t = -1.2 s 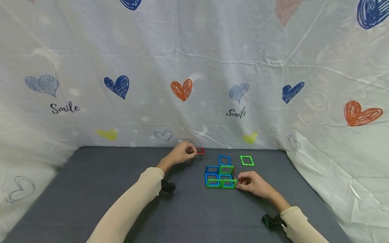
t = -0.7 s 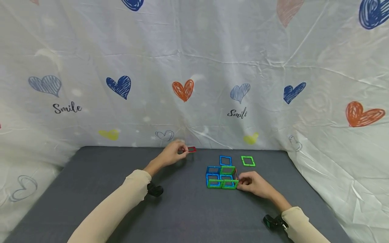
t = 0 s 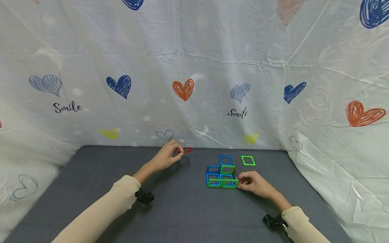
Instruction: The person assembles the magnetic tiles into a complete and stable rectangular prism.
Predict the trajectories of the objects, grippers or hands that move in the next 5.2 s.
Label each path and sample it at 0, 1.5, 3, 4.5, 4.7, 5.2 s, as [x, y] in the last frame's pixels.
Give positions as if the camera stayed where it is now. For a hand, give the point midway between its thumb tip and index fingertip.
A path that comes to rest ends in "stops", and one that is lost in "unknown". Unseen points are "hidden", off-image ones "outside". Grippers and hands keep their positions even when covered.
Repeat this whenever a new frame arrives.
red and green square magnetic tile: [187, 150] [184, 166] [201, 173] [206, 176] stops
left hand: [181, 155] [180, 164] [199, 170] [206, 174] stops

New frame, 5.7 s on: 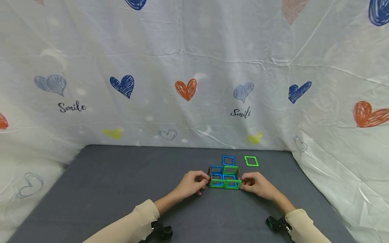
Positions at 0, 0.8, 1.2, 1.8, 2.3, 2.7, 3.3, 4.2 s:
right hand: [238, 188] [238, 187] [245, 179] [255, 170] [255, 166] [252, 164] [254, 166] [254, 168]

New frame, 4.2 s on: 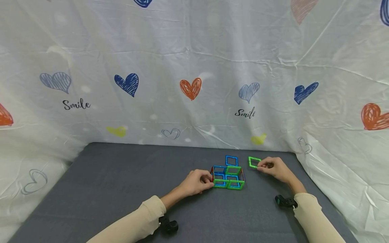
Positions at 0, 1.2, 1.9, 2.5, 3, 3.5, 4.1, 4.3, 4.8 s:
green square magnetic tile: [255, 163] [242, 168] [235, 172] stops
right hand: [257, 169] [244, 176] [238, 180] [238, 181] [238, 179] [247, 170] [244, 167] [241, 164] [233, 162]

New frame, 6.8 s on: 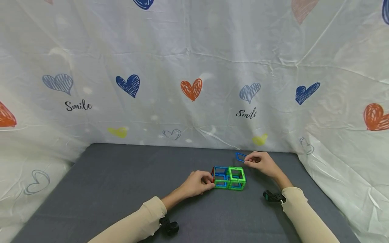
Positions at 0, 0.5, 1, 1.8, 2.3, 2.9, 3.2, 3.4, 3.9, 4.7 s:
blue square magnetic tile: [242, 158] [248, 158] [246, 160] [237, 165] [229, 168] [222, 171] stops
left hand: [214, 185] [214, 185] [214, 185] [214, 185] [213, 185] [213, 185] [213, 185] [213, 185] [211, 170] unknown
right hand: [244, 163] [250, 164] [248, 167] [238, 172] [230, 176] [223, 179] [223, 180] [225, 177] [242, 174] unknown

